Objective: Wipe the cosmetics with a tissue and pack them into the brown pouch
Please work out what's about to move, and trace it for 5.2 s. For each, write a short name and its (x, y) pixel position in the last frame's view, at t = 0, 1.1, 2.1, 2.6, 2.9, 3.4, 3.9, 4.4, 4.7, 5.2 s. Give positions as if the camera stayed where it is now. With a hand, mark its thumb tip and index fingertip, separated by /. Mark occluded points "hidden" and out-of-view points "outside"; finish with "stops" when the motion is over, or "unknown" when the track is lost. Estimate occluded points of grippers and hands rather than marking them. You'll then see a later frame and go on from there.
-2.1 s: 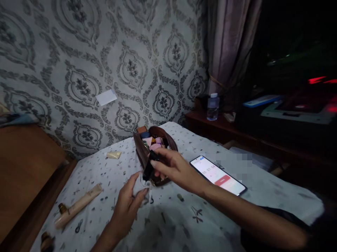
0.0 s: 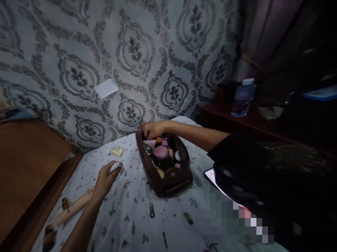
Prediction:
white tissue: (117, 167) (114, 192) (116, 191) (114, 193) (110, 192) (103, 190) (104, 193) (119, 198) (118, 199) (101, 198)
pale yellow tube with white cap: (116, 152) (116, 152) (110, 152) (102, 162) (109, 182) (118, 217) (107, 215) (108, 210) (109, 208) (110, 204)
left hand: (122, 167)/(122, 168) (112, 196)/(116, 191) stops
right hand: (151, 140)/(150, 143) (111, 146)/(113, 146) (110, 157)/(112, 152) (103, 168)/(105, 162) (105, 175)/(108, 176) (111, 212)/(119, 197) (117, 209)/(115, 193) (121, 207)/(122, 203) (122, 210)/(121, 201) (121, 210)/(120, 202)

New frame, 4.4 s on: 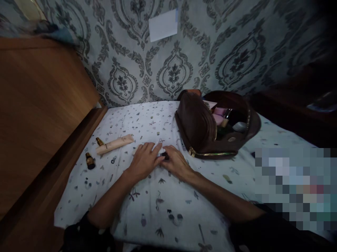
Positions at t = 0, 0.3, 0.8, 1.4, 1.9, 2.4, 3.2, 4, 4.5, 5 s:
white tissue: (161, 150) (160, 151) (139, 146) (145, 149) (144, 145) (145, 147) (154, 145) (145, 143) (143, 145) (162, 153)
pale yellow tube with white cap: (148, 157) (148, 155) (149, 152) (153, 152) (152, 152) (154, 150) (156, 149) (154, 149) (152, 154) (152, 153)
left hand: (161, 154)/(162, 144) (156, 154)/(162, 147) (136, 146)/(140, 143) (142, 152)/(146, 150) (143, 150)/(147, 146) (141, 151)/(147, 148) (151, 155)/(156, 150) (141, 147)/(147, 143) (140, 148)/(145, 146) (158, 159)/(166, 155)
right hand: (159, 158)/(160, 155) (159, 161)/(159, 154) (159, 160)/(158, 154) (160, 159)/(158, 153) (160, 158)/(158, 151) (160, 155)/(160, 151) (161, 149)/(162, 152) (161, 149)/(159, 149) (159, 154)/(159, 153) (159, 159)/(162, 158)

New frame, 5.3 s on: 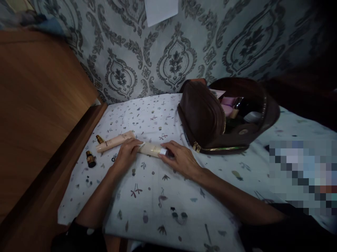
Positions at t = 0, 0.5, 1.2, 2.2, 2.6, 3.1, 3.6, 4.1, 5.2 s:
white tissue: (141, 146) (160, 150) (163, 151) (155, 141) (143, 141) (153, 144) (138, 141) (147, 146) (153, 151)
pale yellow tube with white cap: (152, 150) (160, 151) (148, 146) (160, 147) (155, 145) (155, 136) (152, 144) (178, 138) (171, 157)
left hand: (138, 145)/(143, 144) (155, 156)/(164, 152) (158, 159)/(167, 155) (150, 152)/(161, 142) (142, 143)/(146, 137) (149, 151)/(157, 144) (137, 141)/(134, 132) (147, 145)/(145, 141) (157, 150)/(154, 144)
right hand: (161, 155)/(160, 148) (163, 157)/(161, 150) (164, 156)/(161, 150) (163, 150)/(162, 149) (161, 145)/(162, 150) (165, 144)/(163, 145) (162, 151)/(157, 150) (163, 152)/(163, 138) (161, 160)/(160, 148)

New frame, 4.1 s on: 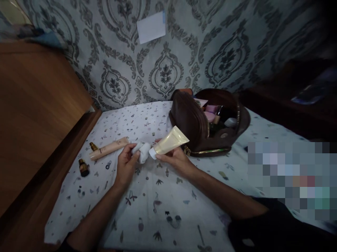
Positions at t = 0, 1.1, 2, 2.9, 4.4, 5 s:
pale yellow tube with white cap: (170, 142) (164, 160) (192, 136) (208, 82) hidden hidden
left hand: (142, 150)/(139, 146) (151, 155)/(148, 148) unknown
right hand: (156, 155)/(156, 143) (155, 164)/(153, 152) (184, 153)/(180, 138) (217, 84)/(211, 77) (191, 102)/(181, 92) (197, 94)/(190, 94)

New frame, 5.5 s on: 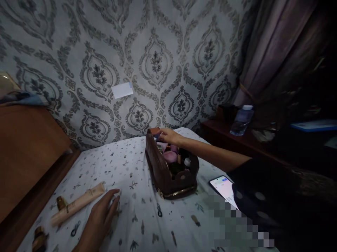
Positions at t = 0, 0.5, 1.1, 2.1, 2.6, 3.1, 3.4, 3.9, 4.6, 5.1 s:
white tissue: (118, 193) (109, 201) (98, 210) (89, 213) (83, 214) (110, 216) (103, 213) (94, 211) (130, 226) (94, 210)
long peach cosmetic tube: (78, 204) (78, 204) (78, 204) (111, 217) (115, 212) (122, 219) (117, 216) (116, 213) (112, 213) (118, 212)
left hand: (119, 198)/(120, 192) (96, 202)/(100, 198) (95, 217)/(102, 206) (101, 211)/(102, 205) (90, 213)/(86, 204) (111, 224)/(116, 210) (103, 213)/(108, 200) (89, 216)/(98, 202) (119, 237)/(132, 223) (90, 215)/(98, 205)
right hand: (159, 137)/(155, 136) (148, 154)/(146, 154) (107, 223)/(107, 223) (110, 222)/(108, 216) (115, 247)/(113, 210) (122, 239)/(116, 224) (123, 239)/(117, 218) (127, 233)/(126, 219) (130, 234)/(128, 223) (128, 230)/(126, 222)

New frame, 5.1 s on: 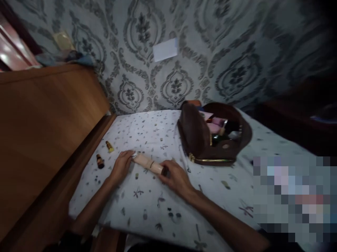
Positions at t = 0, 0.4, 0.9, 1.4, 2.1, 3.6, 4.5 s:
white tissue: (134, 155) (144, 159) (141, 158) (144, 159) (132, 157) (140, 151) (138, 151)
left hand: (131, 157)/(136, 153) (139, 163)/(145, 156) (137, 162)/(143, 156) (139, 161)/(145, 155) (128, 156)/(135, 153) (136, 152)/(142, 147) (135, 153)/(141, 149)

